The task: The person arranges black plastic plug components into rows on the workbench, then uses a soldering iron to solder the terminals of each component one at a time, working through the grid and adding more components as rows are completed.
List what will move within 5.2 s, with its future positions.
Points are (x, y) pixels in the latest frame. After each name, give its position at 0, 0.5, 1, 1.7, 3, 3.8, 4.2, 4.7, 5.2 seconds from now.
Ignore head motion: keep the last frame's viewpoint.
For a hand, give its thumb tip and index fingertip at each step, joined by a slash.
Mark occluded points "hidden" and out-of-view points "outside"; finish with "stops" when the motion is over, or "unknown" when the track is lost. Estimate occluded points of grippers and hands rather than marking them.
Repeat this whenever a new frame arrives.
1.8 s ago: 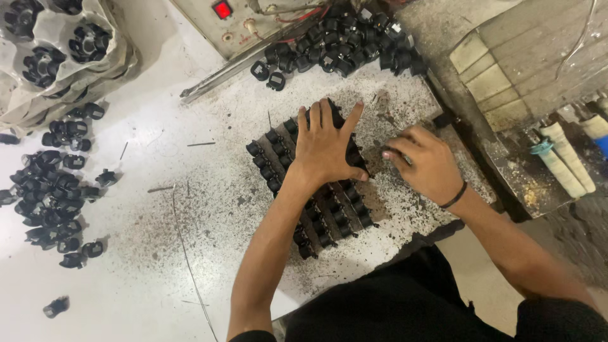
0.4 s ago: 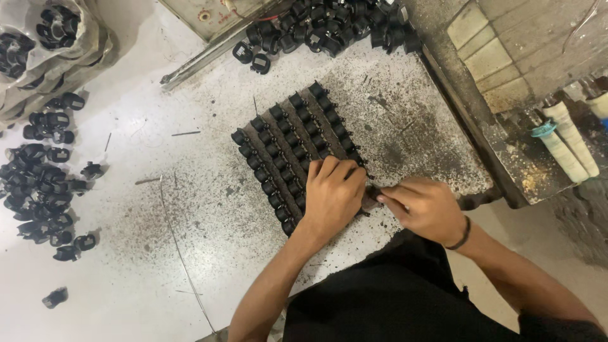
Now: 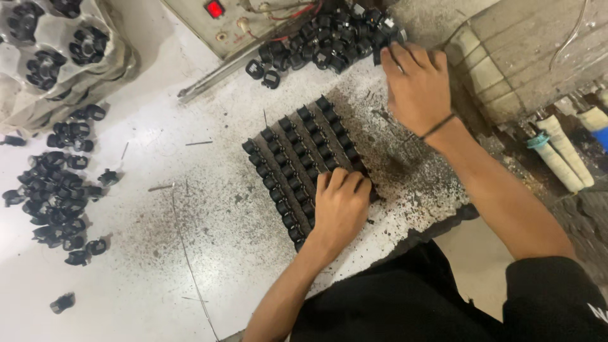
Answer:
soldering iron with cream handle and teal collar: (549, 156) (549, 156) (549, 156) (549, 156) (525, 168) (424, 207) (480, 244) (471, 250) (464, 251)
long thin solder wire: (187, 261) (187, 261) (187, 261) (187, 261) (370, 281) (434, 219) (373, 241) (314, 263) (303, 267)
black plastic plug component: (391, 49) (393, 172) (377, 210) (368, 208) stops
left hand: (363, 195)/(367, 184) (373, 208)/(372, 197) (366, 206)/(367, 201) (312, 104)/(313, 86) (352, 278)/(365, 277) (426, 227)/(435, 222) (347, 222)/(358, 203) (360, 232)/(364, 213) (361, 228)/(364, 214)
right hand: (386, 74)/(383, 50) (393, 180)/(391, 158) (383, 218)/(387, 215) (377, 217)/(374, 200) (522, 181)/(543, 179) (409, 269)/(431, 225) (480, 247)/(474, 228) (461, 247)/(465, 231) (451, 247)/(460, 230)

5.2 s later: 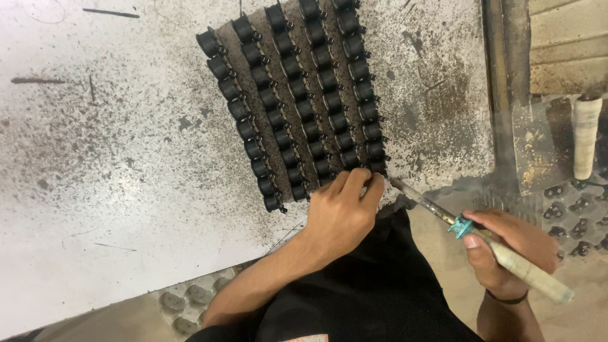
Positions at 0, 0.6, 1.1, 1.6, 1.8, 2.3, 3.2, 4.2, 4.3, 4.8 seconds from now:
soldering iron with cream handle and teal collar: (477, 236) (472, 242) (484, 230) (477, 221) (474, 229) (499, 211) (497, 195) (483, 193) (512, 189) (486, 164)
long thin solder wire: (293, 231) (304, 229) hidden hidden hidden hidden (370, 136) hidden hidden (377, 121)
left hand: (367, 192)/(376, 177) (375, 196)/(385, 177) (362, 190)/(380, 168) (361, 180)/(372, 166) (367, 180)/(375, 170) (288, 211)/(297, 197) (346, 155)/(359, 137) (360, 168)/(376, 145) (350, 172)/(369, 152) (352, 142)/(366, 123)
right hand: (466, 230)/(476, 211) (461, 235)/(471, 215) (474, 215)/(473, 196) (461, 204)/(463, 182) (450, 206)/(457, 186) (472, 191)/(470, 171) (486, 188)/(483, 166) (463, 189)/(469, 164) (491, 171)/(488, 152) (470, 162)/(473, 144)

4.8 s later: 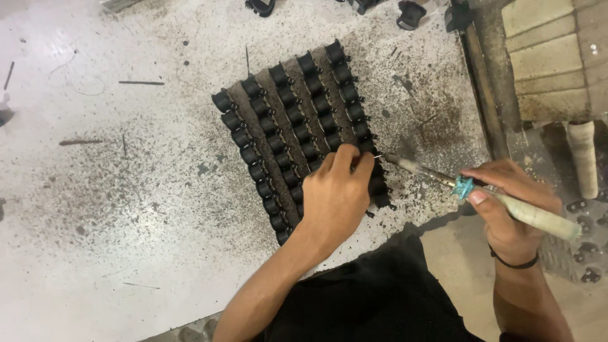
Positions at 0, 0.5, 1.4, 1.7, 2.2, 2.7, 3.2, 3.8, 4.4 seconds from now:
soldering iron with cream handle and teal collar: (479, 194) (459, 198) (462, 176) (483, 164) (472, 149) (468, 138) (466, 122) (448, 119) (465, 93)
long thin solder wire: (376, 157) (345, 196) (291, 264) (291, 259) (290, 250) (295, 252) (274, 248) (287, 243) (281, 229)
left hand: (356, 176)/(367, 159) (365, 177)/(375, 158) (356, 159)/(364, 145) (349, 168)/(360, 149) (346, 139)/(354, 123) (352, 138)/(360, 116) (333, 107)/(341, 92) (352, 107)/(355, 94) (330, 87)/(339, 75)
right hand: (468, 190)/(469, 173) (444, 198)/(450, 173) (443, 172)/(450, 148) (466, 159)/(468, 135) (465, 144)/(463, 129) (452, 135)/(458, 113) (458, 115)/(460, 103) (434, 121)/(442, 93) (458, 87)/(455, 74)

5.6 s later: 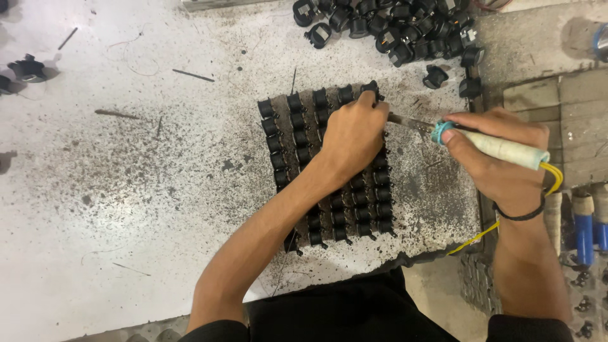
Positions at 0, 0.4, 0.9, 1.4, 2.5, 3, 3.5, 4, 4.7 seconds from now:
soldering iron with cream handle and teal collar: (462, 139) (477, 128) (468, 123) (464, 116) (440, 125) (432, 114) (443, 149) (436, 146) (445, 166)
long thin solder wire: (290, 245) (296, 220) (288, 226) (289, 228) (272, 265) (274, 271) (266, 268) (270, 270) (260, 281)
left hand: (372, 124)/(377, 116) (383, 56)/(409, 35) (361, 108)/(368, 100) (365, 104)/(367, 98) (335, 110)/(340, 102) (346, 113)/(350, 102) (333, 128)/(337, 118) (347, 135)/(352, 117) (330, 143)/(336, 128)
right hand: (449, 133)/(453, 120) (472, 124)/(468, 113) (462, 119)/(461, 111) (453, 113)/(455, 103) (437, 123)/(433, 110) (421, 111)/(420, 100) (437, 146)/(433, 136) (428, 142)/(428, 130) (443, 156)/(442, 142)

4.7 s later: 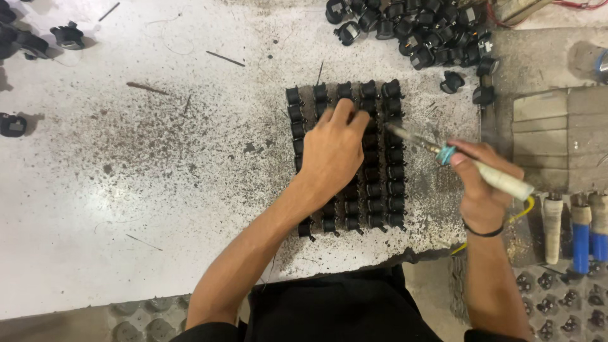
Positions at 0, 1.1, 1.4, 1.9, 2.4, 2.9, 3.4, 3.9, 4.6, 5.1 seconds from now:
soldering iron with cream handle and teal collar: (461, 161) (471, 164) (458, 192) (451, 188) (471, 189) (460, 210) (451, 209) (460, 225) (452, 229) (470, 234)
long thin solder wire: (274, 261) (276, 269) hidden hidden hidden hidden hidden (378, 171) hidden hidden
left hand: (352, 134)/(359, 120) (365, 134)/(368, 124) (359, 155)/(366, 144) (366, 161)/(372, 150) (364, 151)/(366, 145) (363, 175)/(370, 167) (366, 180)/(373, 168) (364, 182)/(372, 172) (370, 195)/(374, 186) (351, 190)/(356, 180)
right hand: (460, 151)/(459, 139) (465, 161)/(465, 146) (454, 187)/(454, 176) (441, 183)/(449, 169) (462, 183)/(464, 169) (454, 206)/(454, 192) (437, 201)/(445, 187) (457, 217)/(455, 201) (440, 221)/(446, 206) (463, 228)/(462, 211)

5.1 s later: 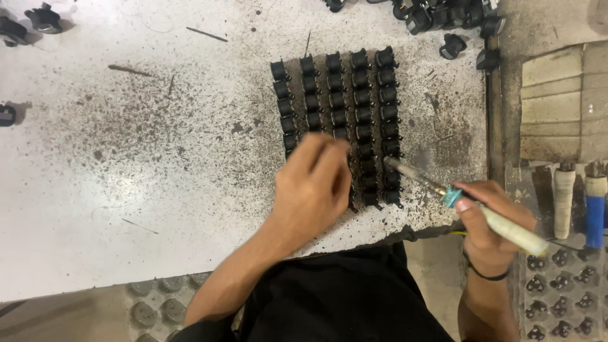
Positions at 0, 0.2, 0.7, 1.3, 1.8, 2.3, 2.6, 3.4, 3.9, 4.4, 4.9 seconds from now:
soldering iron with cream handle and teal collar: (467, 206) (462, 225) (454, 222) (450, 223) (460, 247) (454, 242) (448, 247) (456, 267) (450, 267) (472, 260) (433, 274)
long thin solder wire: hidden hidden hidden hidden hidden hidden hidden (293, 245) (300, 244) (285, 248) (269, 252)
left hand: (339, 164)/(343, 153) (358, 189)/(366, 174) (364, 195)/(373, 176) (375, 184)/(376, 175) (360, 201)/(367, 185) (368, 208)/(373, 192) (370, 206)/(374, 194) (359, 227)/(371, 208) (366, 224)/(373, 212) (333, 211)/(337, 202) (333, 227)/(344, 210)
right hand: (460, 200)/(460, 183) (457, 218)/(458, 201) (443, 214)/(450, 199) (434, 215)/(444, 199) (453, 240)/(456, 223) (444, 237)/(451, 219) (435, 237)/(444, 219) (447, 263)/(453, 244) (438, 258)/(445, 240) (468, 258)/(466, 240) (425, 271)/(430, 251)

